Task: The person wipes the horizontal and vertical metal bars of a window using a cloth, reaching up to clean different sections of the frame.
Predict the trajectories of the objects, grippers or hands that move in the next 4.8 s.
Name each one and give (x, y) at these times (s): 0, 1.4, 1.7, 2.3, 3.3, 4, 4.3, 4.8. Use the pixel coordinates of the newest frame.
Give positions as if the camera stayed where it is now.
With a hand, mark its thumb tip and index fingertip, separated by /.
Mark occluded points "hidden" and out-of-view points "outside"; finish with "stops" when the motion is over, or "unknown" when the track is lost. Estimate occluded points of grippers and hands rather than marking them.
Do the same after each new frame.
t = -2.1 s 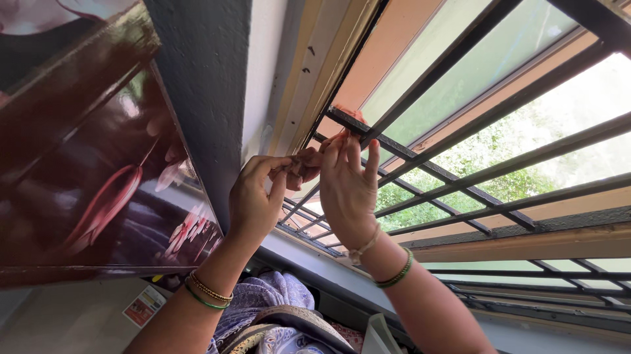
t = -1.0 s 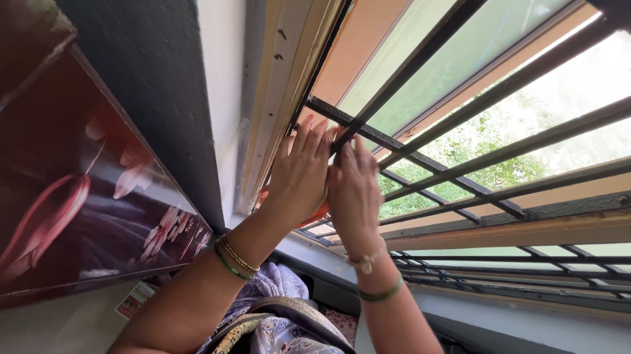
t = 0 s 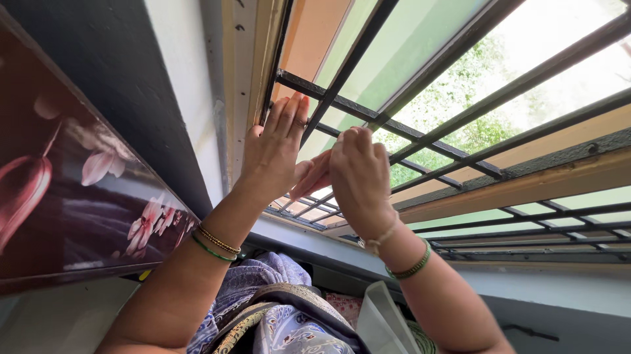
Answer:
orange cloth: (315, 174) (358, 181) (355, 193) (354, 189) (400, 194) (377, 207) (392, 214) (388, 213)
left hand: (312, 160)/(302, 95) (348, 172)/(347, 124) (356, 154)/(351, 126) (357, 150)/(350, 131) (382, 181)/(373, 139) (388, 167)/(382, 133) (391, 171)/(383, 137) (390, 169)/(377, 134)
right hand: (339, 161)/(342, 148) (380, 179)/(376, 156) (386, 170)/(383, 153) (388, 171)/(398, 139) (429, 190)/(435, 174) (419, 185)/(406, 173) (422, 186)/(412, 174) (425, 199)/(427, 183)

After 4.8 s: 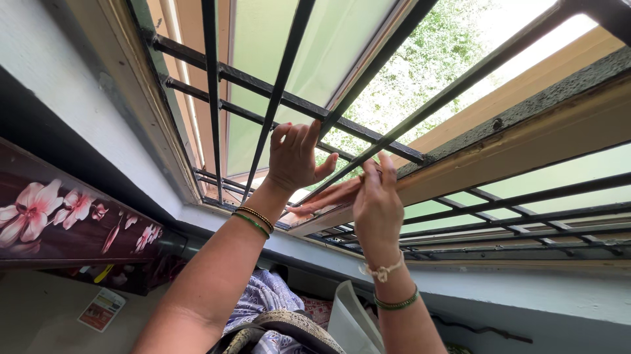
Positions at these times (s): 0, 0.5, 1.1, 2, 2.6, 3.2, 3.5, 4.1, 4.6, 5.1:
orange cloth: (333, 195) (352, 197) (357, 181) (451, 122) (538, 113) (454, 162) (535, 99) (434, 148) (390, 154) (333, 187)
left hand: (334, 151)/(314, 116) (333, 154)/(315, 119) (330, 149)/(311, 116) (390, 149)/(389, 139) (516, 186)/(520, 103) (443, 201)/(428, 135) (527, 120)/(516, 58) (428, 172)/(428, 126) (384, 199)/(387, 167) (312, 194)/(308, 172)
right hand: (367, 178)/(369, 163) (392, 157)/(397, 137) (397, 148)/(393, 136) (526, 72)/(576, 26) (475, 113)/(518, 91) (398, 166)/(458, 148) (526, 126)/outside (404, 153)/(440, 144) (385, 183)/(380, 167) (327, 187)/(350, 169)

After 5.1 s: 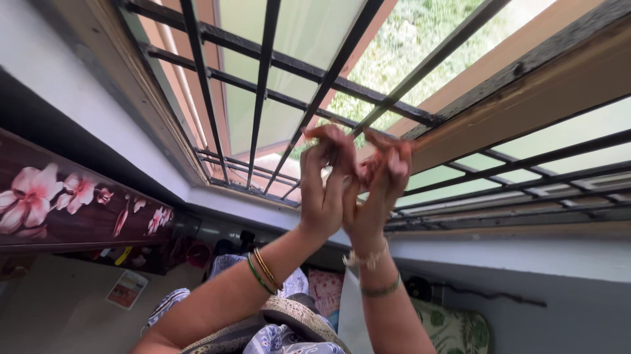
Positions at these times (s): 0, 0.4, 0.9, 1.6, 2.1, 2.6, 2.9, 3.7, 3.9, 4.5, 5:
orange cloth: (363, 160) (337, 160) (322, 174) (354, 183) (334, 180) (378, 154) (357, 152) (321, 169) (324, 147) (296, 180) (304, 129)
left hand: (340, 168)/(335, 144) (344, 176)/(336, 158) (341, 191)/(325, 171) (352, 201)/(340, 190) (315, 214)/(307, 214) (328, 175)/(336, 165) (319, 176)/(325, 172) (277, 158)/(274, 145) (291, 143)/(296, 139) (297, 143)/(291, 141) (261, 121)/(254, 103)
right hand: (357, 160)/(384, 141) (338, 163)/(353, 148) (332, 192)/(335, 176) (342, 194)/(343, 172) (322, 198)/(327, 185) (382, 161)/(391, 154) (360, 148)/(368, 156) (319, 173)/(333, 160) (325, 140)/(333, 136) (295, 185)/(301, 182) (297, 121)/(309, 119)

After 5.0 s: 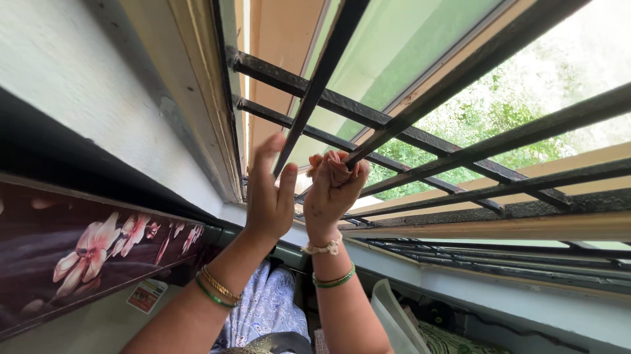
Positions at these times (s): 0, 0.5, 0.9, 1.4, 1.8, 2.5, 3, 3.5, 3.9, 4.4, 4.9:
orange cloth: (333, 167) (305, 192) (313, 188) (294, 148) (274, 177) (264, 103) (258, 158) (280, 117) (292, 132) (356, 168) (366, 177)
left hand: (291, 165)/(283, 144) (300, 154)/(302, 144) (305, 162)/(304, 134) (300, 162)/(282, 125) (278, 189)/(263, 169) (274, 177)/(251, 134) (262, 202)/(256, 166) (250, 207)/(214, 144) (297, 217)/(267, 137) (330, 227)/(310, 141) (374, 234)/(354, 147)
right hand: (325, 158)/(339, 157) (300, 192)/(308, 188) (300, 191)/(309, 182) (305, 140)/(292, 152) (281, 170)/(274, 177) (241, 148)/(249, 133) (242, 180)/(257, 154) (247, 151)/(256, 115) (273, 158)/(283, 126) (344, 178)/(356, 146) (332, 195)/(331, 177)

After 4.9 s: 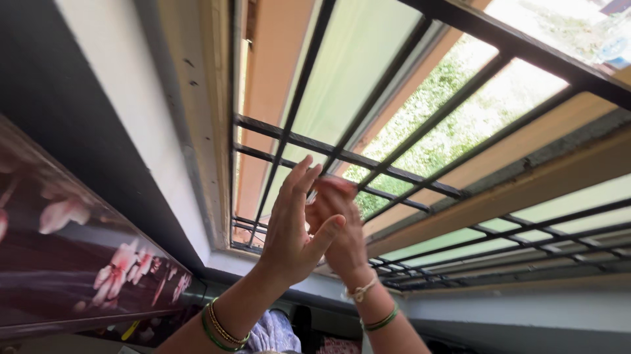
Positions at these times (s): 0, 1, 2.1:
orange cloth: (333, 192) (520, 99) outside
left hand: (341, 220)/(315, 164) (478, 217)/(471, 147) (588, 138)/outside
right hand: (310, 212)/(306, 198) (483, 126)/(521, 82) outside

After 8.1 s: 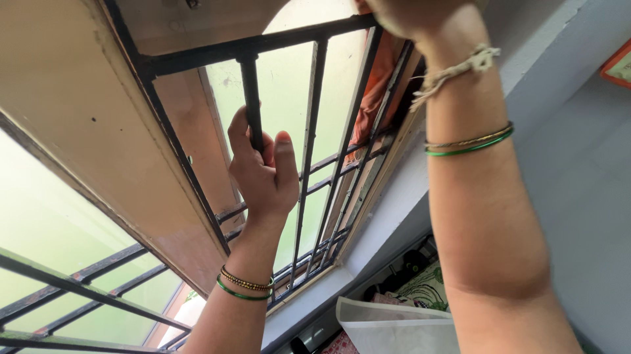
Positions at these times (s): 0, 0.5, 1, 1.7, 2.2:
orange cloth: hidden (268, 82) (267, 88) (242, 154) (236, 94)
left hand: (283, 129)/(251, 103) (265, 125)/(260, 99) (300, 140)/(234, 77) (282, 179)/(229, 143) (294, 163)/(217, 102)

